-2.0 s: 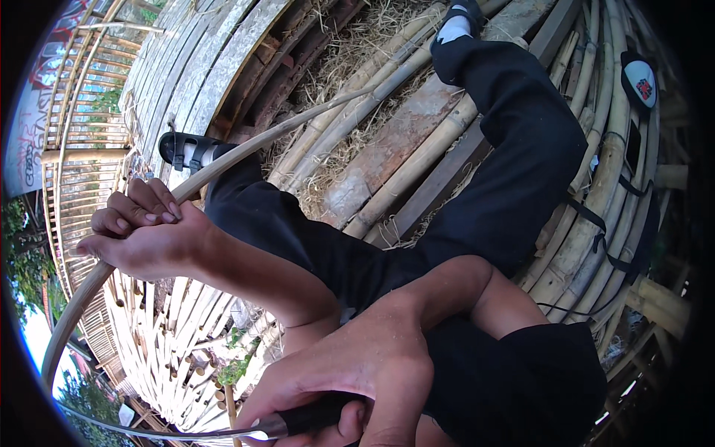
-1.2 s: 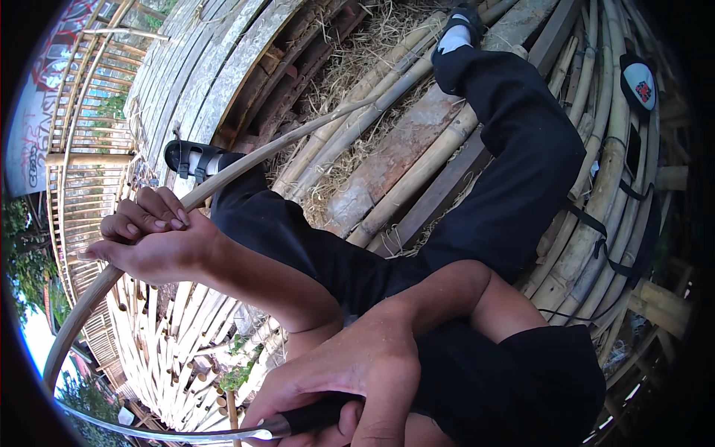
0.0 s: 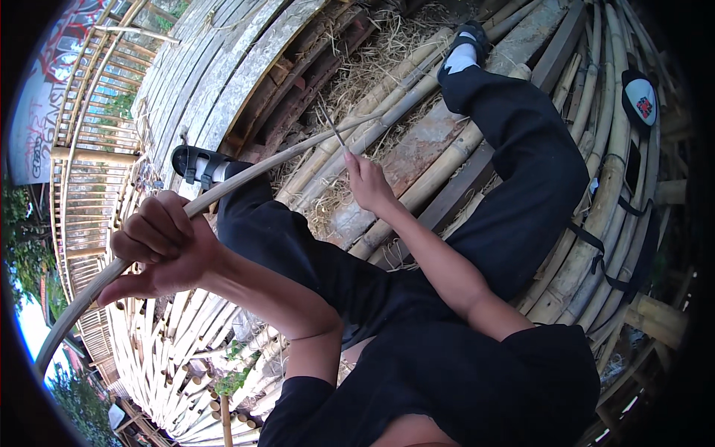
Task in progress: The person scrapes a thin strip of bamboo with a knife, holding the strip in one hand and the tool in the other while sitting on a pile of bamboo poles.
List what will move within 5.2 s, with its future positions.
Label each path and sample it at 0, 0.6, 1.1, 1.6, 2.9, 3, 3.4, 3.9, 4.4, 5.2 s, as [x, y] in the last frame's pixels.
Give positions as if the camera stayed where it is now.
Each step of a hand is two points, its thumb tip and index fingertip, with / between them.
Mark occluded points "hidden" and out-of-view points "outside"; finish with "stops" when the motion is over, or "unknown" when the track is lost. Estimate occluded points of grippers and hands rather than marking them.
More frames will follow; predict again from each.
thin bamboo strip: [221, 190] [228, 188] [235, 193] [223, 191] [228, 193] [218, 199] [202, 214] [235, 195] [219, 199] [219, 206]
knife with black handle: [338, 136] [334, 140] [380, 145] [315, 143] [315, 150] [308, 149] [368, 140] [349, 141] [326, 162] [324, 164]
left hand: [104, 310]/[148, 264] [104, 307]/[153, 262] [107, 316]/[157, 264] [103, 315]/[154, 261] [89, 271]/[150, 252] [97, 267]/[152, 253] [98, 271]/[153, 254] [99, 278]/[160, 255] [97, 269]/[159, 252] [103, 274]/[162, 258]
right hand: [343, 158]/[348, 173] [345, 154]/[349, 170] [376, 147]/[379, 166] [331, 157]/[339, 181] [325, 160]/[333, 177] [321, 162]/[329, 175] [374, 152]/[374, 168] [345, 161]/[352, 183] [336, 176]/[347, 201] [336, 183]/[340, 199]

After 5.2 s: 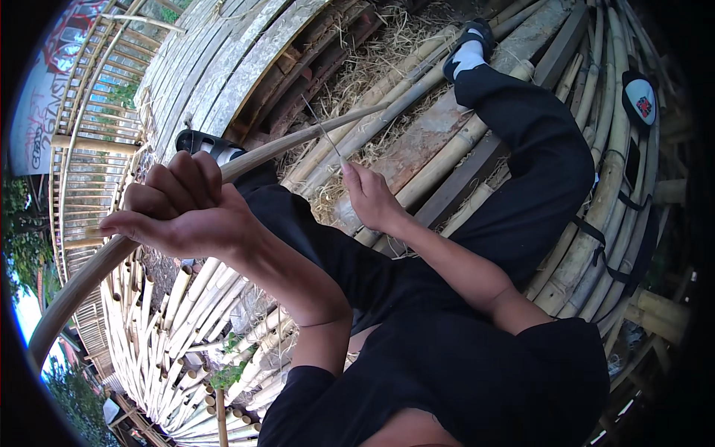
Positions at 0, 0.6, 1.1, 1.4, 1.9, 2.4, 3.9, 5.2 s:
thin bamboo strip: [235, 169] [221, 187] [230, 188] [234, 190] [239, 188] [233, 193] [230, 196] [215, 222]
knife with black handle: [334, 146] [341, 140] [333, 145] [390, 146] [339, 149] [367, 148] [357, 180] [330, 193]
left hand: [103, 235]/[169, 221] [115, 230]/[170, 223] [115, 237]/[176, 223] [116, 251]/[179, 232] [118, 257]/[181, 238] [134, 236]/[188, 227] [158, 240]/[202, 223] [144, 295]/[179, 274]
right hand: [346, 165]/[348, 182] [359, 157]/[362, 169] [350, 157]/[356, 172] [386, 152]/[388, 173] [350, 160]/[356, 174] [377, 160]/[383, 172] [356, 195]/[369, 203] [329, 207]/[340, 216]

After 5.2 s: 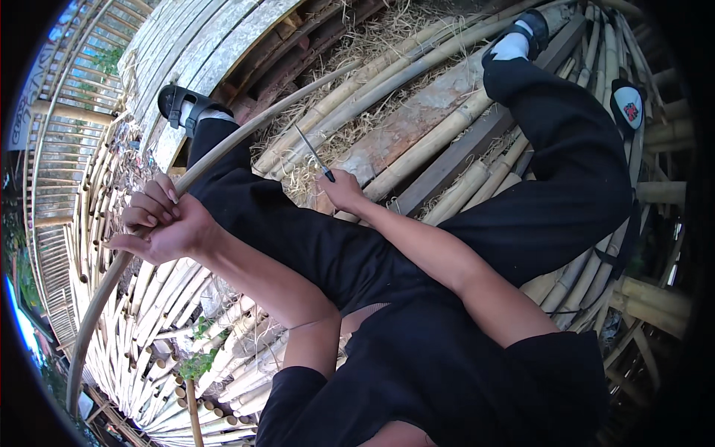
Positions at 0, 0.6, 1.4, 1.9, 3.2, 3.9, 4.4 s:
thin bamboo strip: [201, 167] [208, 152] [206, 169] [219, 148] [223, 142] [224, 143] [219, 147]
knife with black handle: [320, 161] [349, 149] [315, 121] [320, 121] [338, 96] [324, 105] [391, 90]
left hand: [106, 255]/[150, 229] [120, 214]/[170, 195] [113, 235]/[160, 220] [107, 209]/[157, 204] [106, 193]/[161, 197] [101, 203]/[160, 207] [103, 207]/[162, 209]
right hand: [318, 175]/[328, 186] [345, 162]/[350, 176] [323, 133]/[326, 150] [329, 134]/[332, 150] [355, 106]/[357, 131] [344, 117]/[349, 138] [391, 108]/[393, 129]

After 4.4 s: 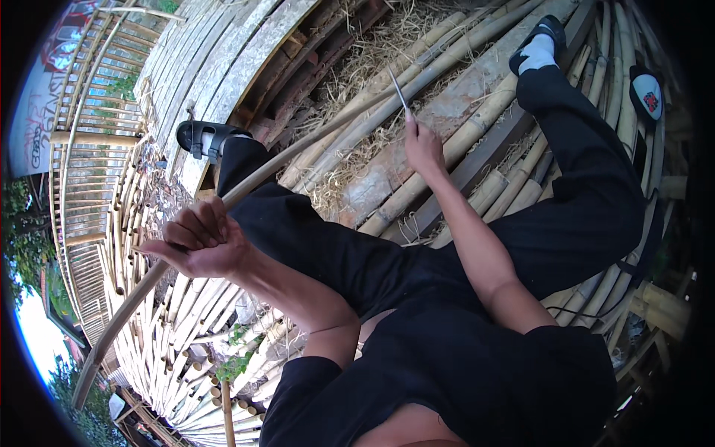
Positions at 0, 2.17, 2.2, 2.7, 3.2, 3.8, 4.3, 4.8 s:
thin bamboo strip: [237, 193] [242, 188] [243, 185] [238, 169] [194, 146] [162, 72] [341, 86] [345, 93]
knife with black handle: [404, 105] [270, 408] [272, 417] [360, 72] [323, 106] [333, 94] [349, 46] [361, 67]
left hand: [141, 255]/[193, 253] [150, 230]/[195, 232] [150, 228]/[196, 229] [135, 209]/[183, 212] unknown
right hand: [405, 124]/[410, 143] outside outside [332, 119]/[351, 140] [324, 144]/[331, 114] [324, 129]/[339, 122] [322, 69]/[338, 74] [337, 86]/[349, 94]

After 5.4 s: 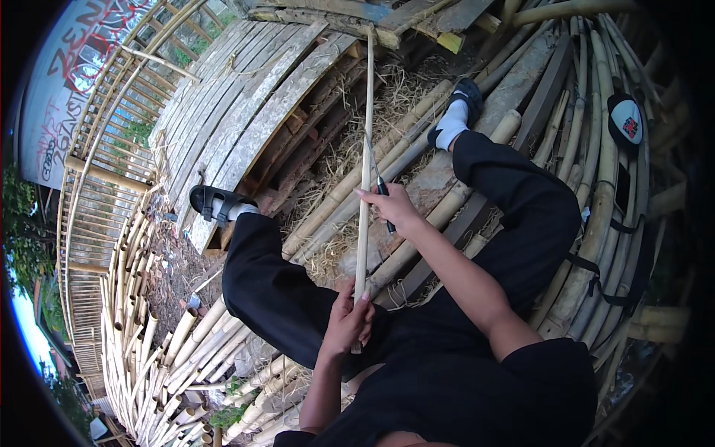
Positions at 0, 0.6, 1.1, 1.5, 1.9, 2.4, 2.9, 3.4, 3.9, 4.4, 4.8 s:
thin bamboo strip: [365, 192] [382, 195] [379, 208] [361, 216] [351, 210] [350, 203] [348, 211] [352, 213] [351, 219] [354, 221] [362, 239]
knife with black handle: [379, 179] [392, 191] [384, 187] [381, 194] [371, 181] [364, 185] [384, 161] [372, 177] [417, 140] [408, 169] [395, 178]
left hand: [367, 293]/[364, 274] [381, 293]/[381, 279] [375, 288]/[380, 273] [354, 279]/[362, 264] [339, 269]/[349, 259] [343, 260]/[353, 253] [330, 280]/[341, 264] [322, 301]/[336, 287] [308, 328]/[325, 311] [318, 326]/[332, 310] [333, 343]/[340, 324]
right hand: [360, 190]/[373, 199] [375, 204]/[387, 212] [385, 198]/[395, 214] [394, 204]/[403, 215] [383, 189]/[395, 198] [374, 190]/[388, 195] [394, 162]/[411, 170] [386, 182]/[398, 188] [424, 150]/[431, 157] [403, 160]/[393, 183] [376, 185]/[386, 195]

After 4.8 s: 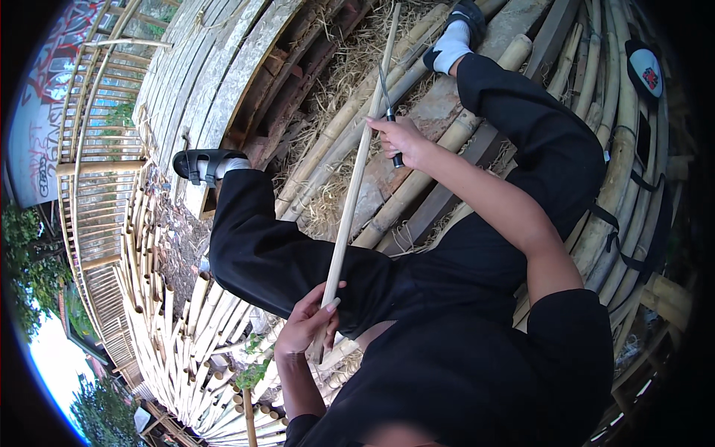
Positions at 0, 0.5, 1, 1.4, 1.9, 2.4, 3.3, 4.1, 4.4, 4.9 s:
thin bamboo strip: [355, 182] [343, 189] [355, 175] [358, 176] [366, 174] [346, 189] [341, 178] [341, 156] [326, 166] [321, 166]
knife with black handle: [389, 110] [365, 163] [354, 139] [375, 140] [373, 157] [401, 79] [387, 69] [351, 163] [344, 145] [395, 20]
left hand: [332, 303]/[339, 280] [353, 206]/[344, 192] [358, 183]/[367, 187] [361, 179]/[361, 181] [382, 167]/[381, 175] [362, 201]/[358, 216] [343, 243]/[343, 255] [341, 236]/[340, 249] [329, 240]/[331, 256] [328, 291]/[334, 304]
right hand: [368, 119]/[380, 129] [347, 173]/[355, 186] [361, 151]/[376, 161] [387, 154]/[400, 154] [394, 167]/[400, 165] [411, 99]/[420, 100] [396, 94]/[405, 96] [374, 166]/[380, 160] [363, 141]/[368, 134] [403, 48]/[411, 50]

